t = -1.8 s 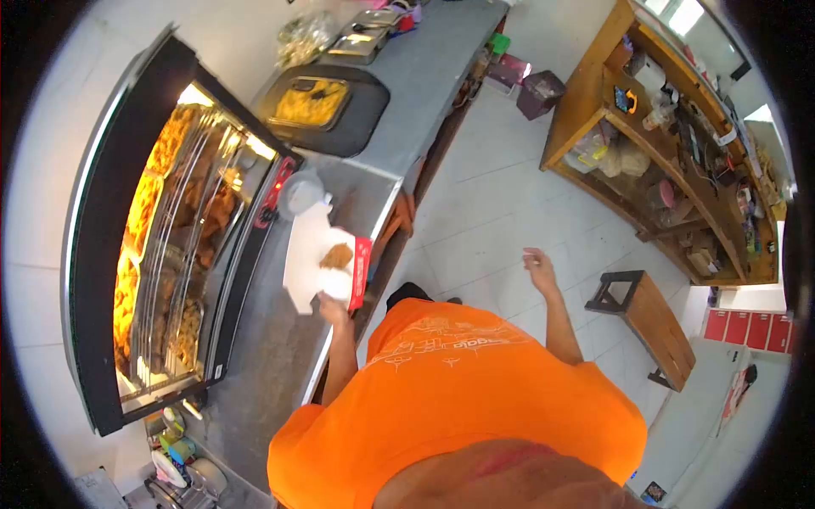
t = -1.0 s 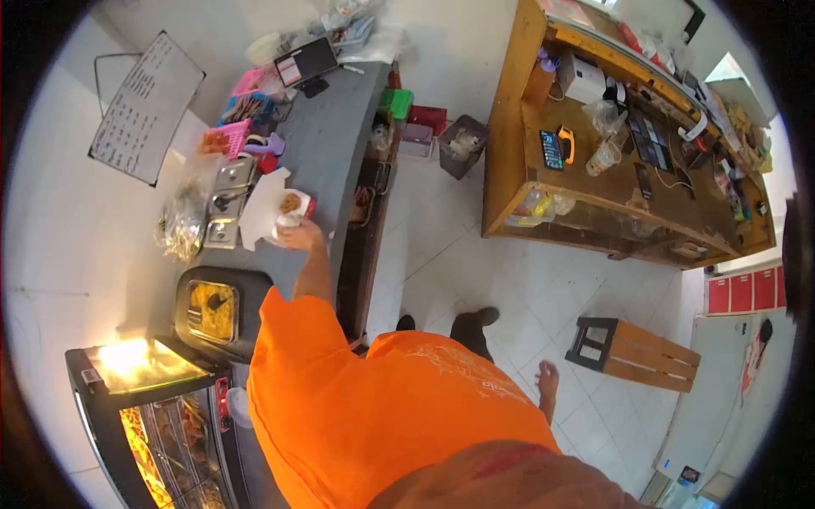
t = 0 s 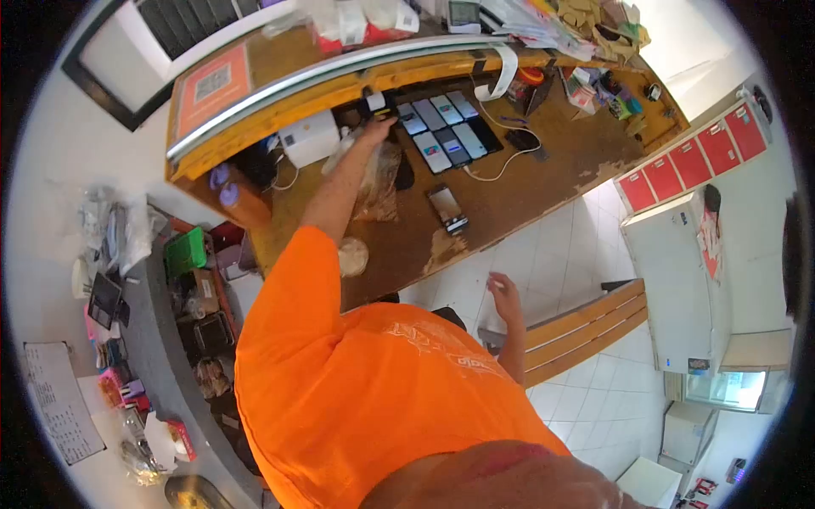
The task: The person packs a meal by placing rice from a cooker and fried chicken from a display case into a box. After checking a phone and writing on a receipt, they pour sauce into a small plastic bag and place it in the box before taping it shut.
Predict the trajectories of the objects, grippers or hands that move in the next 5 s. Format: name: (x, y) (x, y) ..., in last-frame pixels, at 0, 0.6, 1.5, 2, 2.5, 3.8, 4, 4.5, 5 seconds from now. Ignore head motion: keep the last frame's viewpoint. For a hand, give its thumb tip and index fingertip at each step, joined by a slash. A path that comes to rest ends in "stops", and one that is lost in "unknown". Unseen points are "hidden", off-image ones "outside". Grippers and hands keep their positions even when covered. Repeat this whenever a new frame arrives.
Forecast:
white receipt with bold black print: (376, 101) (383, 103) (399, 109) (380, 126) (375, 150) (355, 273) (304, 390) (259, 448) (226, 396)
long white receipt strip: hidden hidden (372, 57) (359, 57) (358, 51) (363, 90) stops
left hand: (392, 117)/(383, 114) (395, 126)/(389, 104) (390, 52)/(383, 29) (376, 97)/(374, 74) (372, 93)/(375, 80) (359, 263)/(368, 250) (297, 387)/(295, 370) (252, 446)/(253, 434) (220, 394)/(226, 384)
right hand: (489, 283)/(491, 276) (494, 187)/(491, 173) (410, 124)/(401, 128) (378, 117)/(372, 123) (379, 143)/(375, 135) (386, 273)/(378, 272) (348, 348)/(343, 346) (304, 301)/(300, 278) (304, 264)/(306, 247)

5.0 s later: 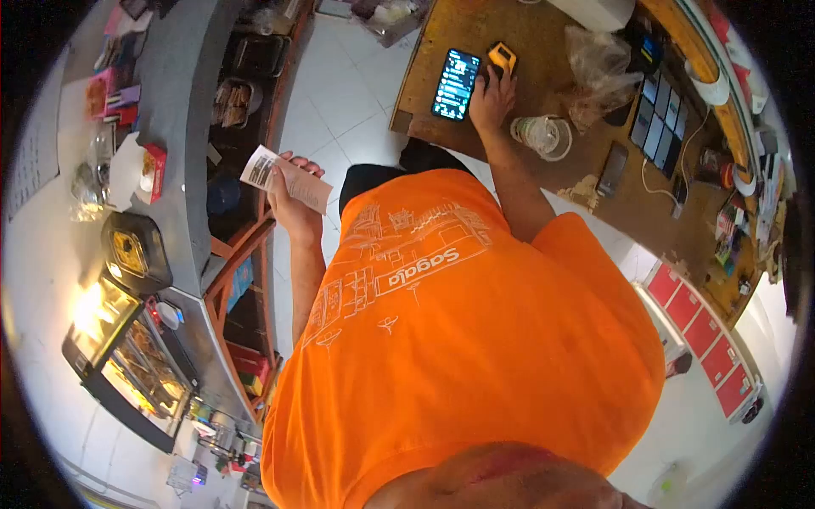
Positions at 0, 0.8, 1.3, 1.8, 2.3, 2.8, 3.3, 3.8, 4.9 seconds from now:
white receipt with bold black print: (287, 179) (299, 126) (297, 138) (300, 138) (303, 140) (305, 146) (307, 149) stops
left hand: (275, 168)/(290, 155) (297, 111)/(316, 106) (293, 125)/(310, 117) (297, 126)/(315, 119) (301, 128)/(319, 121) (304, 133)/(321, 125) (306, 136)/(322, 128) stops
right hand: (479, 80)/(494, 67) (448, 129)/(467, 105) (449, 131)/(461, 106) (447, 131)/(459, 107) (447, 129)/(459, 105) (448, 130)/(459, 106) (450, 127)/(460, 102) (449, 130)/(459, 104) (450, 130)/(459, 108)

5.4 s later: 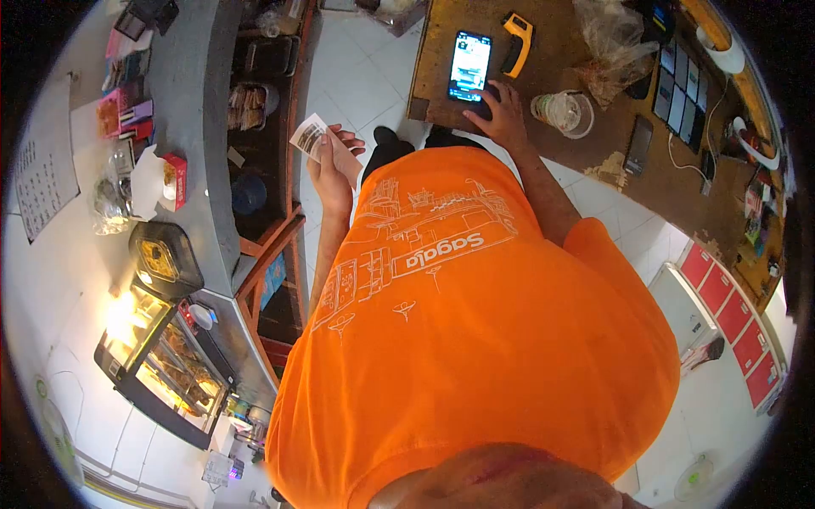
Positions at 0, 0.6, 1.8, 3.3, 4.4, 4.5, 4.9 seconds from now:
white receipt with bold black print: (327, 149) (329, 149) (330, 155) (328, 156) (320, 149) (319, 147) (315, 132)
left hand: (324, 137)/(339, 128) (326, 138)/(342, 129) (329, 143)/(344, 134) (327, 145)/(342, 136) (318, 138)/(334, 128) (316, 135)/(332, 126) (314, 120)/(329, 113)

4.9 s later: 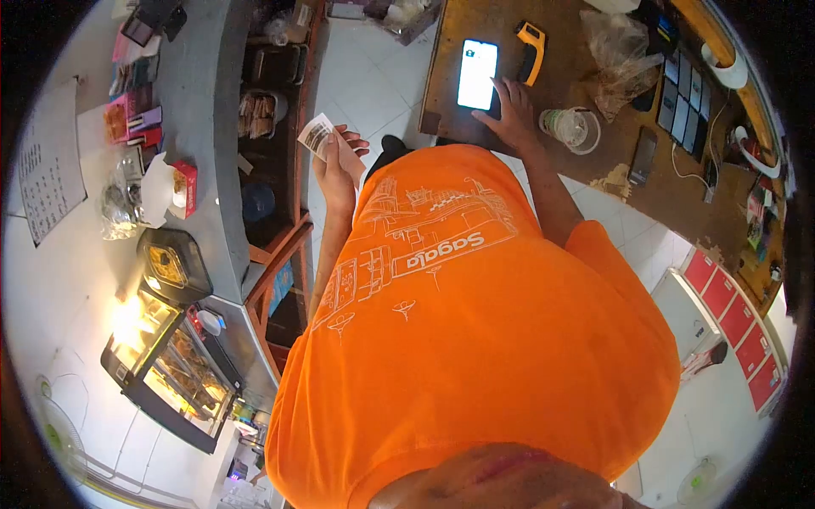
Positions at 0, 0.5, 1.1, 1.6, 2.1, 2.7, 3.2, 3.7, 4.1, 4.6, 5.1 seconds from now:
white receipt with bold black print: (331, 148) (335, 151) (299, 193) (245, 287) (220, 274) (155, 238) (170, 147) (190, 127) stops
blue pen: hidden hidden hidden hidden (149, 165) (149, 165) (159, 103) (178, 122) (182, 131) (185, 122) (189, 114)
left hand: (331, 136)/(345, 129) (328, 141)/(349, 131) (280, 196)/(297, 176) (232, 293)/(236, 281) (208, 277)/(205, 286) (148, 253)/(145, 247) (170, 154)/(156, 155) (196, 131)/(186, 132) stops
right hand: (476, 113)/(494, 79) (479, 113)/(497, 81) (321, 201)/(317, 188) (252, 258)/(253, 254) (184, 126)/(181, 122) (164, 143)/(159, 141) (175, 94)/(178, 93) (185, 119)/(195, 119) (186, 127)/(193, 124) (186, 122)/(193, 121) (188, 119)/(195, 118)

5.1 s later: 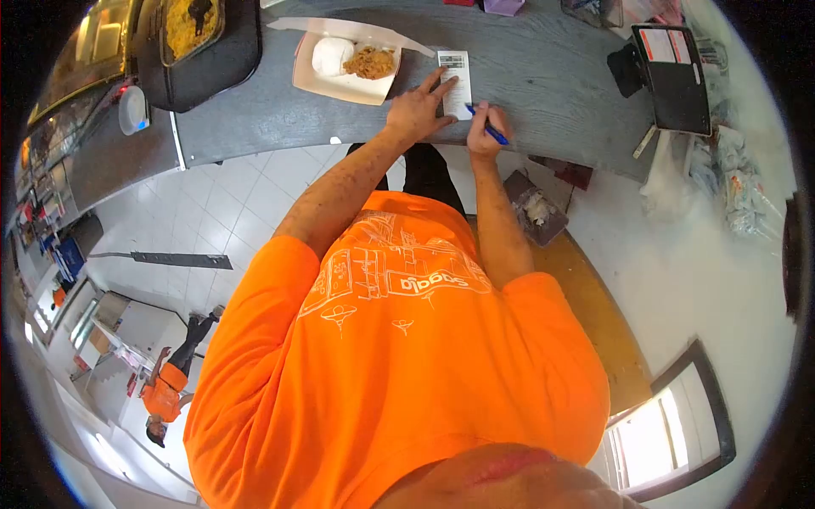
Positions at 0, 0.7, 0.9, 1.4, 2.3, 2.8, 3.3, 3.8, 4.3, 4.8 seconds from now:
red and white paper meal box: (348, 65) (348, 65) (348, 65) (350, 65) (369, 66) stops
blue pen: (488, 125) (479, 112) (460, 105) (444, 78) stops
small clear plastic bag: hidden hidden hidden hidden hidden hidden outside (354, 205) (400, 298) (406, 304)
left hand: (454, 120)/(454, 81) (448, 121)/(445, 71) (443, 124)/(446, 75) (297, 70)/(310, 75) (266, 83)/(271, 79) (203, 52)/(208, 47) outside (351, 214)/(358, 211) (388, 307)/(395, 301) (383, 298)/(384, 287)
right hand: (478, 105)/(475, 114) (469, 92)/(470, 98) (462, 98)/(456, 80) outside outside outside (489, 10)/(502, 9) (372, 227)/(379, 216) (381, 312)/(392, 308) (375, 305)/(380, 306)

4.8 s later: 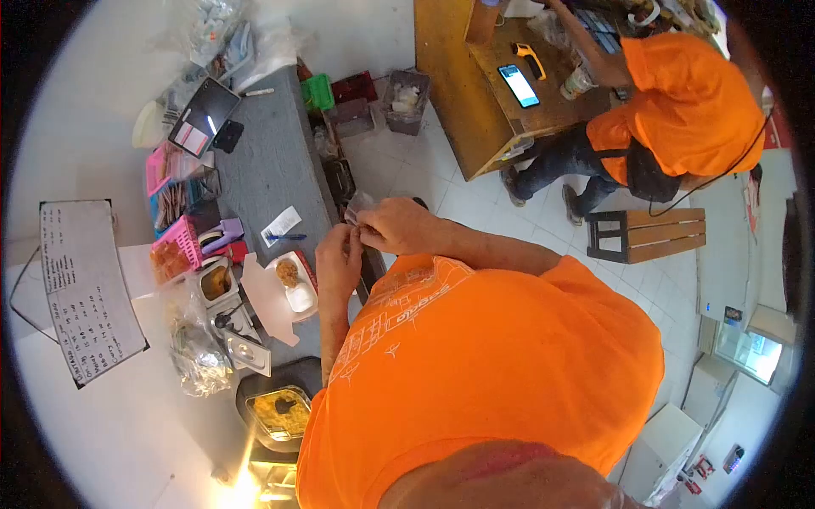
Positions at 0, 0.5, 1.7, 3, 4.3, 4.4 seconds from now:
small clear plastic bag: (358, 211) (389, 167) (498, 71) (473, 73) (465, 107) (457, 101)
left hand: (359, 231)/(355, 233) (393, 184)/(387, 190) (490, 89)/(485, 84) (481, 92)/(478, 87) (482, 113)/(466, 101) (466, 111)/(451, 103)
right hand: (362, 236)/(374, 229) (410, 180)/(415, 173) (515, 92)/(520, 85) (491, 80)/(495, 71) (464, 106)/(450, 91) (467, 94)/(442, 70)

